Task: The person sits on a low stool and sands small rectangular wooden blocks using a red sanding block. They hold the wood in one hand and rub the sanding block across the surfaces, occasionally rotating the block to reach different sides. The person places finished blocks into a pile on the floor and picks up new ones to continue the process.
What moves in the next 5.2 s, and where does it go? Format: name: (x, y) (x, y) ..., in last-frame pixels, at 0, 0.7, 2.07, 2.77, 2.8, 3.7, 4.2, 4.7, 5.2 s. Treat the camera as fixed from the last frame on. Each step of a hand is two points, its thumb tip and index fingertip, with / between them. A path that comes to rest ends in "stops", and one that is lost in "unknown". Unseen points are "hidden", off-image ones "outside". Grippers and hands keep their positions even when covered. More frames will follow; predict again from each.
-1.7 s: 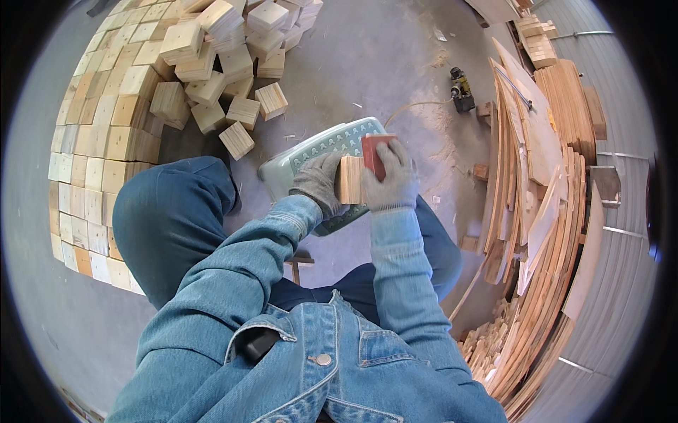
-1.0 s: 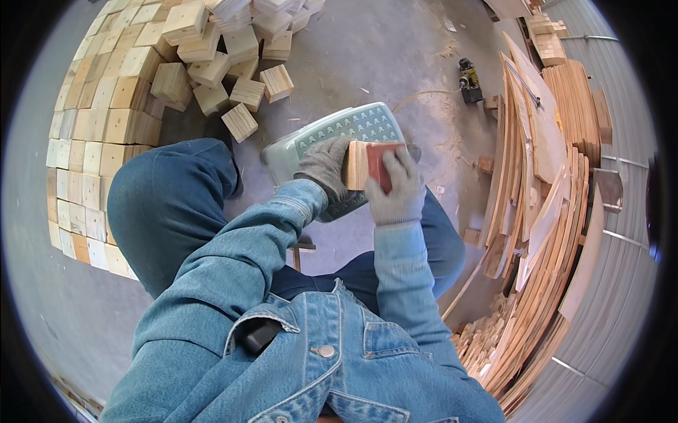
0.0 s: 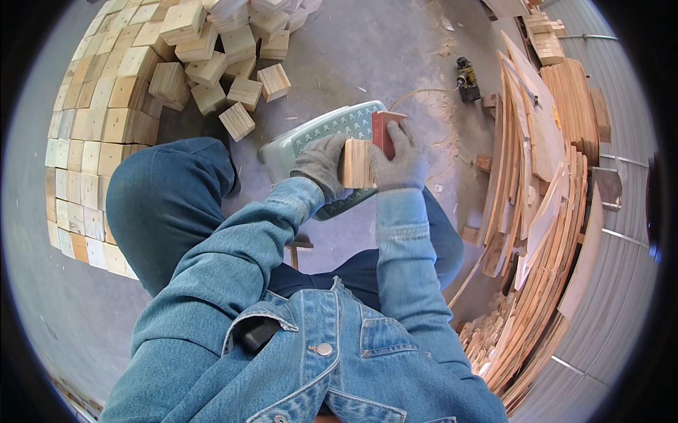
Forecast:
red sanding block: (388, 134) (392, 135) (387, 187) (387, 193) (388, 187) (376, 144) (366, 203) (374, 127) (367, 195)
right hand: (377, 151)/(392, 126) (379, 151)/(395, 128) (372, 202)/(389, 176) (373, 209)/(390, 183) (374, 204)/(390, 177) (362, 157)/(376, 133) (352, 226)/(365, 199) (362, 142)/(376, 119) (357, 216)/(368, 190)

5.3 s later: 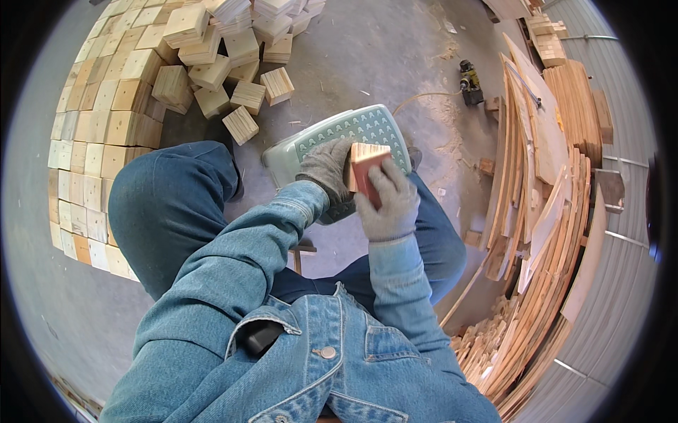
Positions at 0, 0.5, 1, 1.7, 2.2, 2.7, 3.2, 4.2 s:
small wooden block: (366, 155) (368, 168) (358, 163) (354, 162) (355, 165) (351, 158) (358, 153) (353, 147)
red sanding block: (372, 178) (406, 175) (387, 180) (388, 184) (389, 189) (388, 188) (416, 204) (411, 202)
left hand: (359, 185)/(351, 142) (359, 190)/(353, 140) (364, 194)/(342, 141) (346, 180)/(336, 151) (351, 190)/(342, 141) (333, 180)/(331, 129) (363, 196)/(370, 164) (362, 166)/(361, 155)
right hand: (362, 198)/(372, 171) (396, 174)/(413, 154) (376, 178)/(389, 159) (378, 183)/(394, 162) (378, 189)/(393, 167) (377, 188)/(394, 168) (408, 202)/(428, 185) (402, 208)/(420, 185)

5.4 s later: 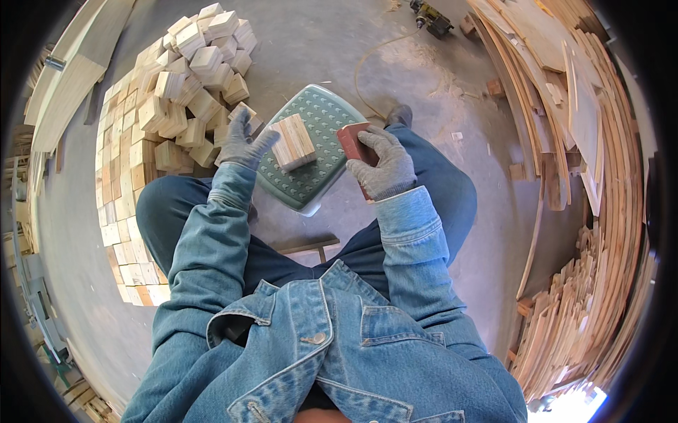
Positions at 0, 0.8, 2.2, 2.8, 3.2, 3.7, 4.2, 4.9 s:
small wooden block: (292, 143) (296, 141) (301, 141) (301, 141) (304, 139) (306, 143) (308, 143) (297, 148)
red sanding block: (359, 155) (352, 159) (339, 146) (325, 144) (315, 159) (320, 131) (311, 109) (300, 127)
left hand: (278, 134)/(244, 110) (267, 122)/(292, 119) (312, 156)/(292, 123) (313, 156)/(292, 125) (316, 158)/(296, 126) stops
right hand: (350, 166)/(362, 136) (341, 168)/(352, 138) (329, 164)/(331, 136) (319, 165)/(321, 134) (313, 182)/(309, 151) (313, 149)/(313, 120) (305, 124)/(306, 99) (291, 143)/(294, 115)

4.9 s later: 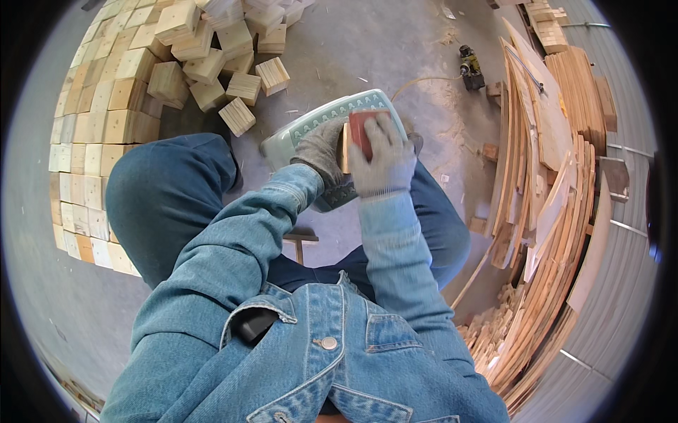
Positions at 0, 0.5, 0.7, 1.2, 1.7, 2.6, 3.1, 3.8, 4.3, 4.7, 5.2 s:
small wooden block: (346, 148) (365, 147) (355, 130) (367, 136) (351, 147) (349, 148) (362, 132) (368, 142) (351, 147) (366, 136) (350, 148)
red sanding block: (370, 135) (365, 191) (361, 155) (369, 172) (373, 109) (372, 112) (364, 169) (365, 184) (375, 117) (363, 178) (373, 133)
right hand: (353, 145)/(370, 119) (347, 209)/(363, 180) (346, 169)/(360, 141) (347, 195)/(369, 157) (353, 125)/(375, 94) (355, 139)/(370, 109) (343, 186)/(358, 152) (346, 204)/(366, 170) (357, 137)/(378, 102) (344, 206)/(362, 171) (354, 155)/(373, 123)

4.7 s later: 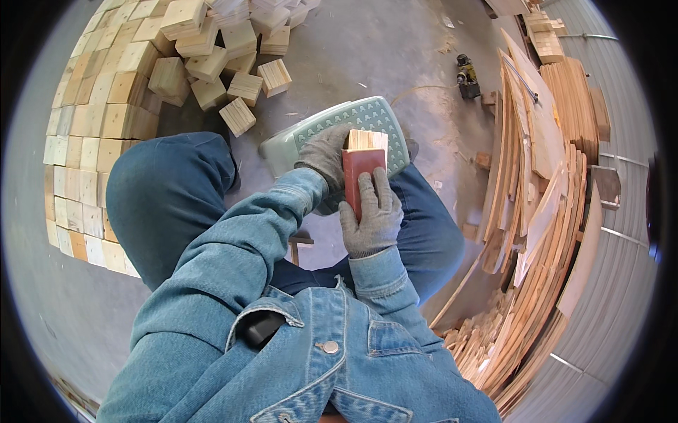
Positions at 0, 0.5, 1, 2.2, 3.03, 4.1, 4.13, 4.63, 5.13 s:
small wooden block: (368, 142) (352, 154) (351, 151) (357, 154) (360, 155) (370, 150) (370, 151) (357, 154) (367, 142)
red sanding block: (366, 183) (376, 140) (374, 136) (385, 158) (388, 161) (372, 197) (371, 197) (385, 133) (373, 178)
right hand: (345, 210)/(365, 176) (357, 160)/(377, 130) (354, 155)/(374, 124) (365, 180)/(384, 150) (369, 184)/(389, 154) (354, 222)/(372, 192) (354, 220)/(371, 190) (367, 156)/(385, 127) (358, 200)/(373, 169)

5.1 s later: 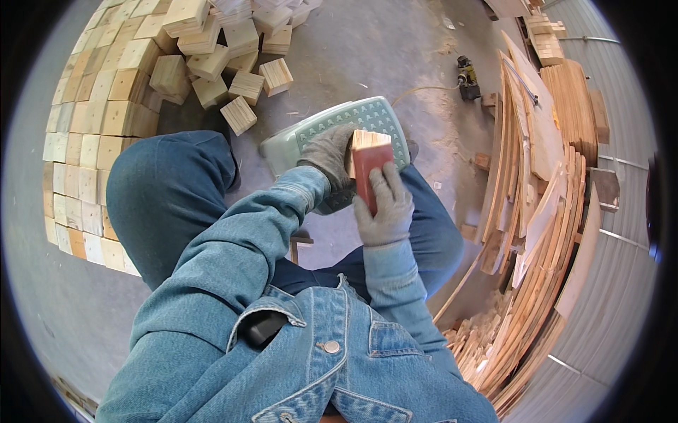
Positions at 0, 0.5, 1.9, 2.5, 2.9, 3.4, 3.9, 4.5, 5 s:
small wooden block: (368, 142) (361, 156) (353, 156) (371, 148) (372, 148) (372, 149) (367, 151) (361, 154) (369, 153)
red sanding block: (374, 178) (388, 167) (375, 163) (367, 191) (368, 149) (369, 194) (368, 146) (391, 152) (385, 193)
right hand: (359, 200)/(374, 169) (369, 189)/(387, 159) (358, 188)/(376, 156) (351, 217)/(367, 186) (351, 175)/(366, 144) (353, 219)/(368, 189) (352, 174)/(366, 143) (373, 175)/(392, 149) (366, 216)/(384, 188)

